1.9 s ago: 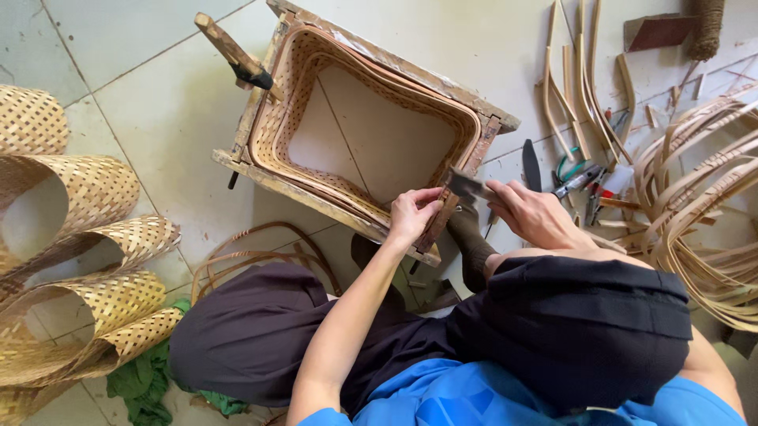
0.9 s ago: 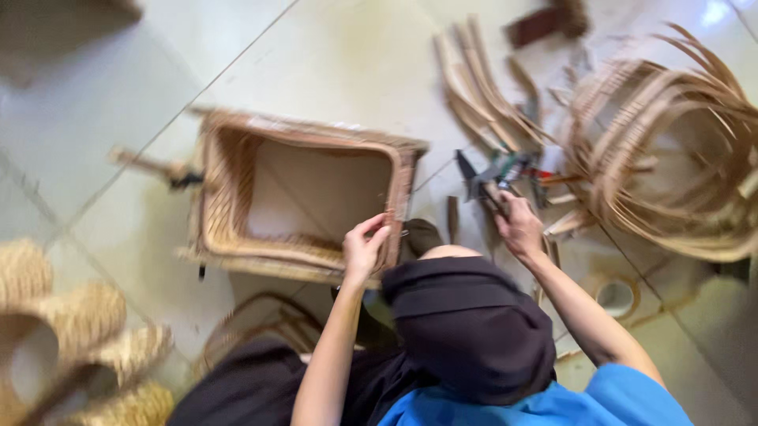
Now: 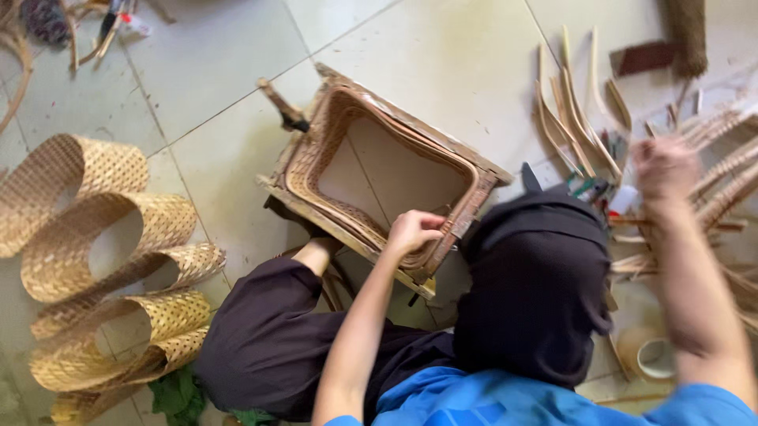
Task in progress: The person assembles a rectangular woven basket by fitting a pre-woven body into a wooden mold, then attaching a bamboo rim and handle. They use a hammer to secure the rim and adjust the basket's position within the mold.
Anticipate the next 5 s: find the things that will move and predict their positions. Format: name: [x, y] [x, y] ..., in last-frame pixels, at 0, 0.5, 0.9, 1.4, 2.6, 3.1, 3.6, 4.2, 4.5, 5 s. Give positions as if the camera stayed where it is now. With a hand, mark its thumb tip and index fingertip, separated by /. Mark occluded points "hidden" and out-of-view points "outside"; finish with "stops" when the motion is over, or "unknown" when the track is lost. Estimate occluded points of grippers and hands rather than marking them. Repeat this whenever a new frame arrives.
thin curved bamboo strip: [634, 148] [444, 142] [424, 154] [420, 148] [407, 149] [393, 172] [385, 150] stops
flat pale bamboo strip: [566, 118] [566, 118] [566, 118] [566, 118] [566, 118] [566, 118] [598, 106] [352, 48] [355, 161] [356, 170]
left hand: [443, 233]/[445, 217] [466, 173]/[463, 143] [456, 174]/[457, 164] [454, 172]/[457, 167] [441, 173]/[446, 171] [444, 231]/[443, 242] [447, 243]/[441, 234] [430, 201]/[429, 178] [432, 204]/[435, 200] [432, 212]/[432, 207]
right hand: [633, 137]/[637, 142] [379, 36]/[379, 56] [339, 86]/[352, 84] [345, 102]/[358, 87] [367, 126]/[357, 105] [621, 152]/[625, 151] [597, 176]/[618, 172] [378, 64]/[373, 53] [303, 118]/[317, 117] [315, 127]/[328, 126]

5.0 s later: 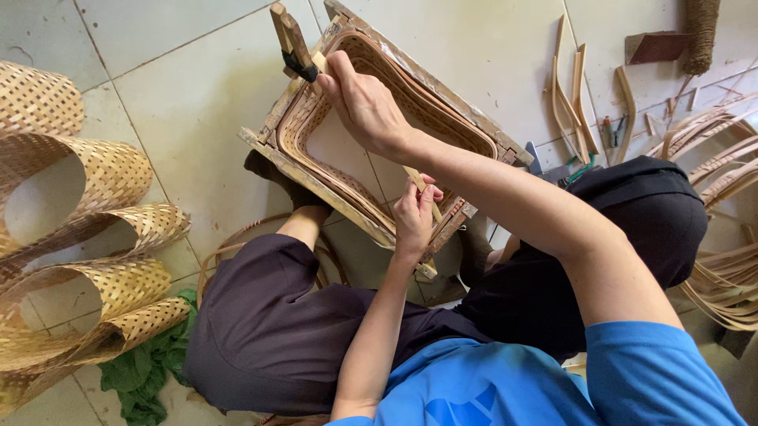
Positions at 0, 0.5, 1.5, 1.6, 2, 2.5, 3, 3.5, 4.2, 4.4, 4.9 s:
wooden mold holding woven basket: [388, 140] [388, 140] [388, 122] [384, 120] [377, 72] [401, 63] [405, 80] [401, 142] [388, 141] stops
wooden clamp with black band: [294, 47] [294, 47] [294, 47] [294, 47] [294, 47] [294, 47] [262, 5] [242, 103] [362, 177] [195, 192] [252, 207]
thin curved bamboo strip: [387, 114] [387, 114] [387, 114] [389, 110] [378, 63] [400, 33] [393, 103] stops
flat pale bamboo strip: [379, 136] [372, 153] [320, 181] [343, 177] [346, 109] [391, 54] [408, 127] stops
left hand: [431, 186]/[430, 180] [419, 170]/[418, 173] [278, 398]/[270, 297] outside unknown
right hand: [321, 78]/[333, 78] [310, 103]/[315, 97] [398, 231]/[391, 202] [400, 229]/[386, 193] [421, 174]/[392, 155] [493, 98]/[486, 85] outside [228, 76]/[224, 121] [487, 91]/[443, 88] [579, 147]/[573, 145] [545, 224]/[563, 215]

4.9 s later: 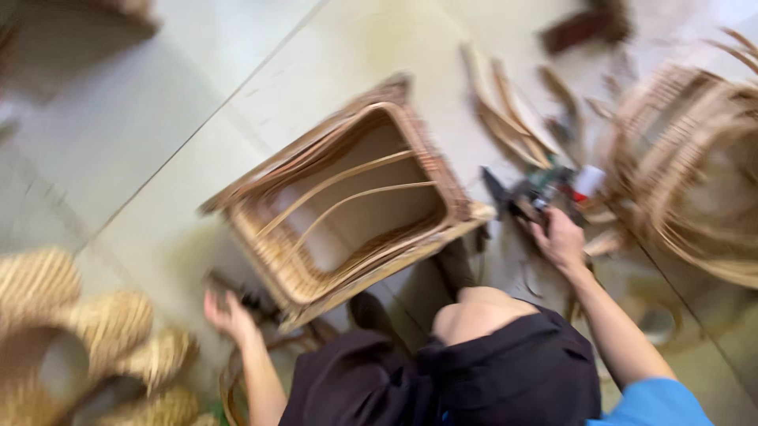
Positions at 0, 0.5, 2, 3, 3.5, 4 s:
hammer with wooden handle: [542, 222] [443, 147] [291, 213] [317, 140] [484, 92] [484, 146]
wooden mold holding woven basket: [346, 204] [352, 184] [362, 178] [358, 183] [349, 195] [348, 199]
wooden clamp with black band: [243, 298] [241, 277] stops
left hand: [233, 287]/[207, 287] [278, 227]/[255, 215] [301, 261]/[287, 242] [296, 260]/[280, 241] [415, 269]/[399, 237] [396, 265]/[392, 250]
right hand: [532, 222]/[547, 207] [470, 153]/[468, 142] [311, 219]/[279, 200] [346, 145]/[315, 119] [492, 109]/[493, 82] [484, 143]/[489, 122]

